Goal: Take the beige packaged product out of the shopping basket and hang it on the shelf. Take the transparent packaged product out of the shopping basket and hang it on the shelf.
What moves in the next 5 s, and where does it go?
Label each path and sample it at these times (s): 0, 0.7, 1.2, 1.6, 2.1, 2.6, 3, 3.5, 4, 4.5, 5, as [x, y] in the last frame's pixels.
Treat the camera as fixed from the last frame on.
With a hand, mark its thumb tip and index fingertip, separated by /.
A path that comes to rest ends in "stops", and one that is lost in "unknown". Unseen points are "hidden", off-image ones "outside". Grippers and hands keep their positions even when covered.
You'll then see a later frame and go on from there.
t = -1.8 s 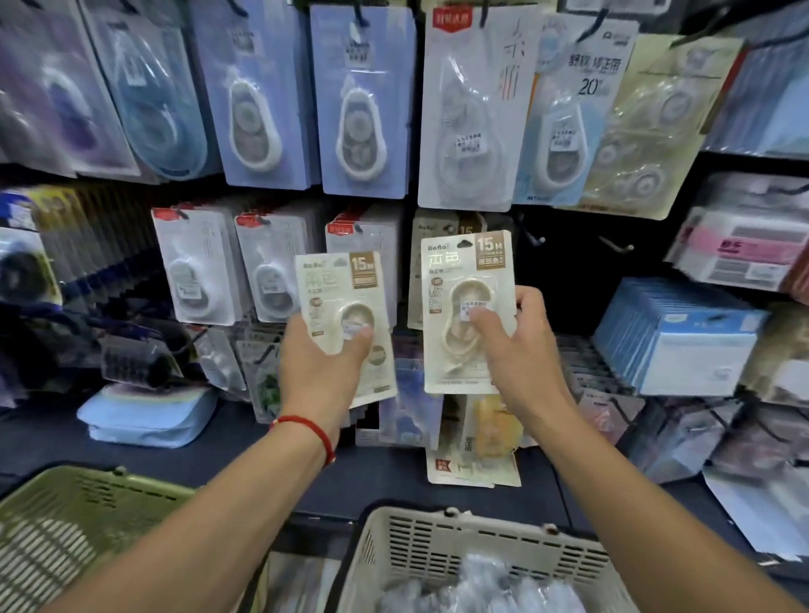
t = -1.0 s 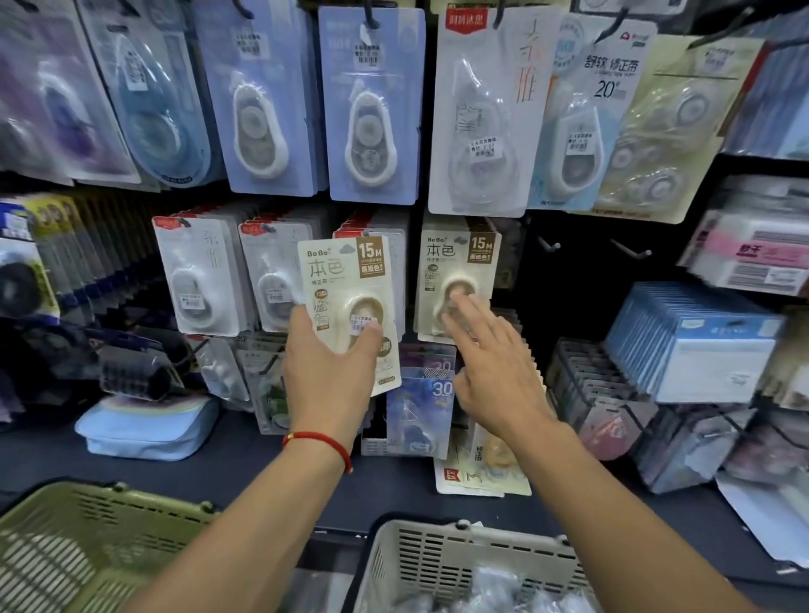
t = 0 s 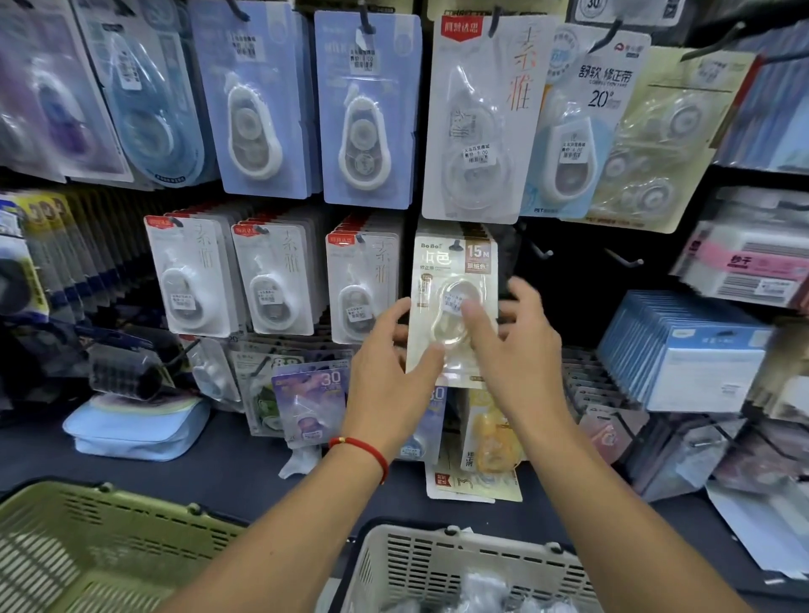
beige correction tape pack: [453, 311] [494, 377] stops
cream shopping basket: [480, 579] [480, 579] outside outside outside stops
left hand: [438, 340]/[414, 298] [465, 435]/[465, 379] outside/[381, 561] outside/[399, 561] outside/[496, 568] outside outside outside outside outside outside/[505, 600]
right hand: [471, 297]/[497, 278] [588, 516]/[574, 487] outside outside outside outside outside outside outside outside outside

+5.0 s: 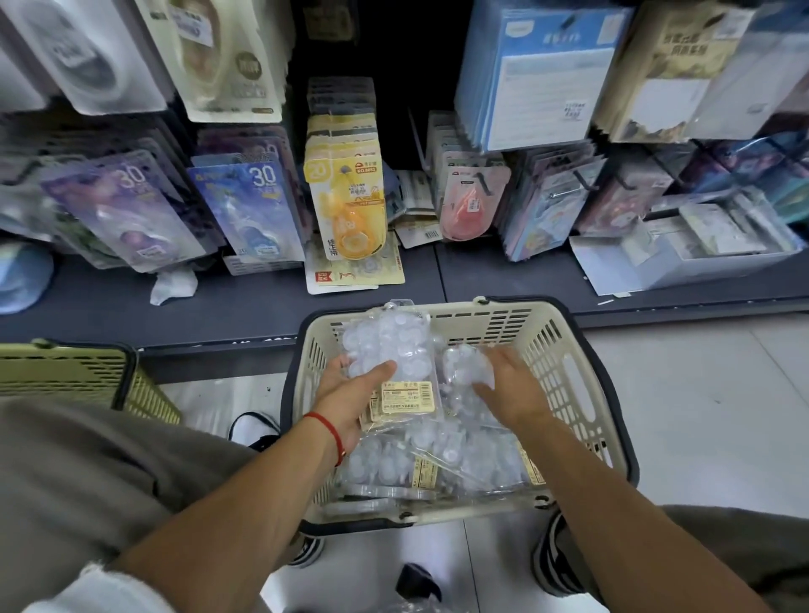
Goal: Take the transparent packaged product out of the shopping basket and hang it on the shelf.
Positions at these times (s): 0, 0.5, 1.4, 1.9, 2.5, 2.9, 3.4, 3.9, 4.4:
transparent pouch with yellow label: [369, 360] [358, 350] outside outside outside outside outside [91, 5] [92, 11]
transparent pouch with yellow label: [404, 364] [396, 353] [248, 0] outside outside outside [243, 25] [319, 39] [328, 41]
transparent pouch with yellow label: [468, 379] [491, 326] [355, 17] [341, 23] [336, 35] outside hidden hidden hidden
left hand: [400, 366]/[368, 354] [395, 354]/[366, 331] [264, 2]/outside outside outside outside [218, 22]/outside outside outside
right hand: [475, 377]/[482, 349] [513, 335]/[500, 346] outside outside outside outside outside outside outside/[349, 38]

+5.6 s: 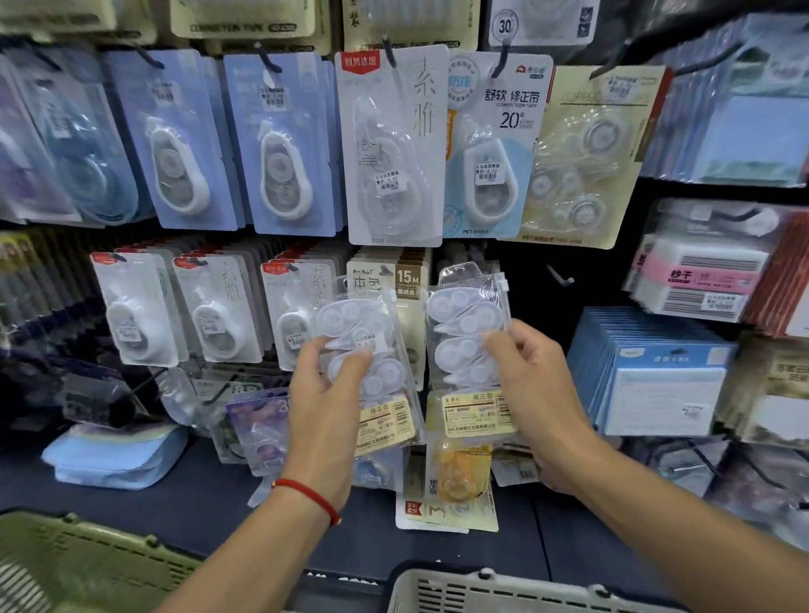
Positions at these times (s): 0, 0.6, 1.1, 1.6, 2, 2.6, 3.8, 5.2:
transparent pouch with yellow label: [367, 373] [354, 368] [408, 359] [469, 353] [472, 348] [470, 322] [457, 324] [457, 324]
transparent pouch with yellow label: [470, 358] [469, 354] [471, 312] hidden hidden hidden hidden hidden
left hand: [367, 346]/[353, 329] [361, 362]/[352, 332] [414, 375]/[386, 335] [453, 384]/[431, 336] [450, 380]/[434, 332] [411, 408]/[410, 339] outside outside
right hand: [485, 333]/[493, 363] [486, 322]/[480, 352] [490, 309]/[494, 312] [492, 313]/[483, 346] [498, 311]/[483, 340] [490, 316]/[494, 327] outside outside

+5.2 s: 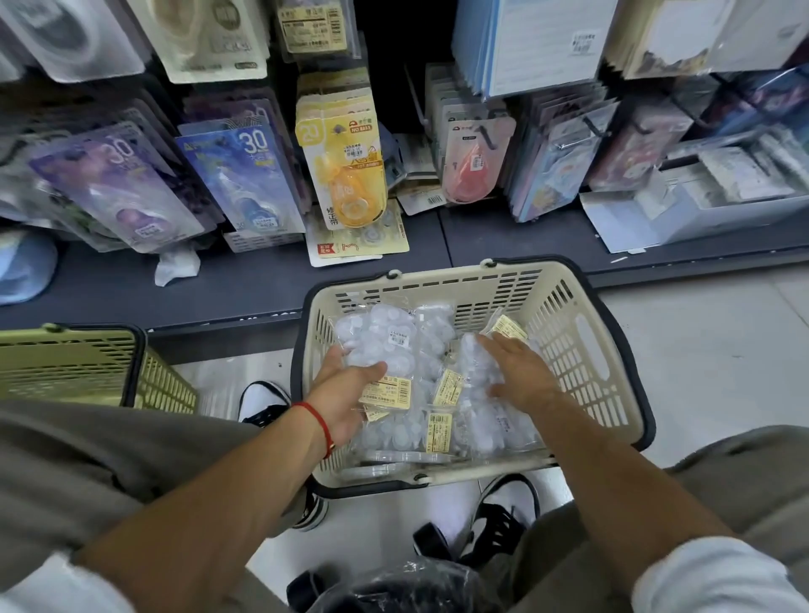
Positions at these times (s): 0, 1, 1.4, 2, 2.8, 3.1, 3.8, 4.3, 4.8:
transparent pouch with yellow label: [367, 358] [234, 143] outside outside outside outside outside outside outside
transparent pouch with yellow label: [480, 373] [427, 153] outside outside hidden hidden hidden hidden hidden
transparent pouch with yellow label: [389, 360] [308, 163] outside outside outside outside outside hidden hidden
left hand: [387, 372]/[368, 346] [320, 164]/[241, 111] outside outside outside outside outside outside [209, 35]/outside
right hand: [490, 389]/[481, 332] [421, 97]/[423, 116] outside outside outside outside outside outside outside

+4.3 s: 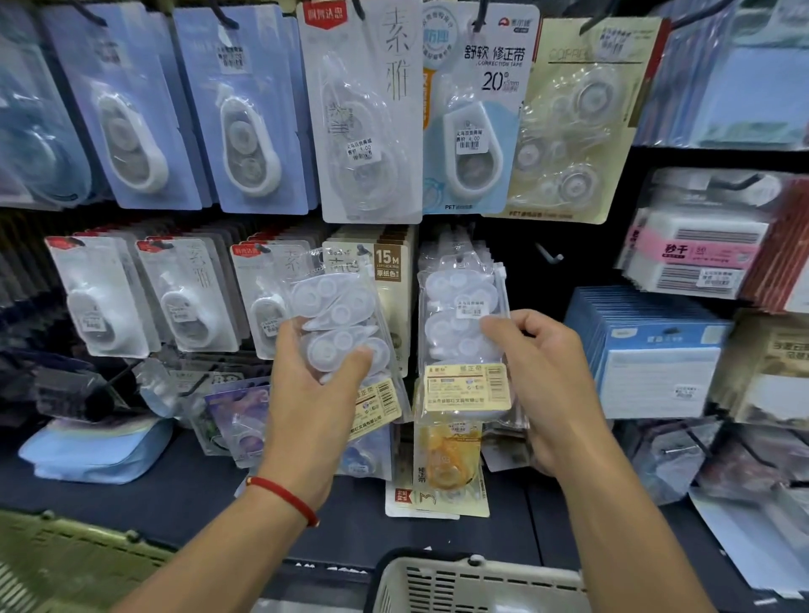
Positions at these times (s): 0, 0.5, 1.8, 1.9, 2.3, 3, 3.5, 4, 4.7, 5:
transparent pouch with yellow label: [348, 351] [376, 362] [451, 309] [453, 304] [452, 269] [450, 329] stops
transparent pouch with yellow label: [464, 339] [459, 307] hidden hidden hidden hidden hidden hidden hidden hidden
left hand: [368, 345]/[340, 306] [386, 378]/[357, 327] [370, 390]/[387, 310] [373, 398]/[387, 307] [374, 403]/[386, 307] outside/[434, 560] outside outside outside outside
right hand: [482, 320]/[477, 335] [442, 345]/[439, 340] [444, 371]/[439, 323] [446, 363]/[439, 312] [449, 341]/[440, 272] outside outside outside outside outside

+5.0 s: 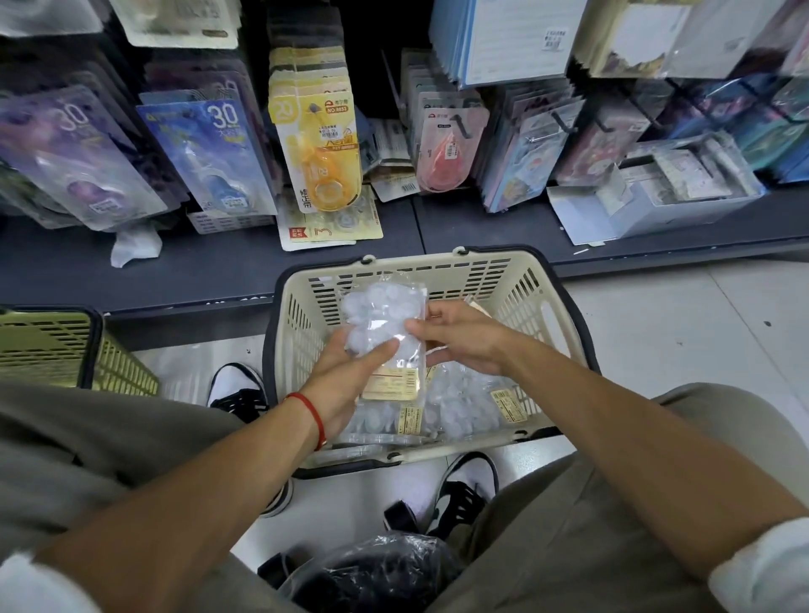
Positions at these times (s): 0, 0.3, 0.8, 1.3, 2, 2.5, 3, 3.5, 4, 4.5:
bunch of transparent pouches: [386, 339] [347, 348] [343, 352] [326, 333] [307, 236] outside outside outside outside outside
transparent pouch with yellow label: hidden hidden hidden [403, 342] [396, 209] outside outside outside outside outside
left hand: [396, 341]/[375, 320] [359, 358]/[340, 333] [346, 352]/[338, 330] [340, 337]/[317, 324] [325, 248]/[300, 223] outside outside outside outside outside
right hand: [406, 326]/[404, 333] [482, 396]/[483, 392] [464, 346]/[473, 338] [391, 359]/[391, 362] [401, 203]/[392, 213] outside outside outside outside outside

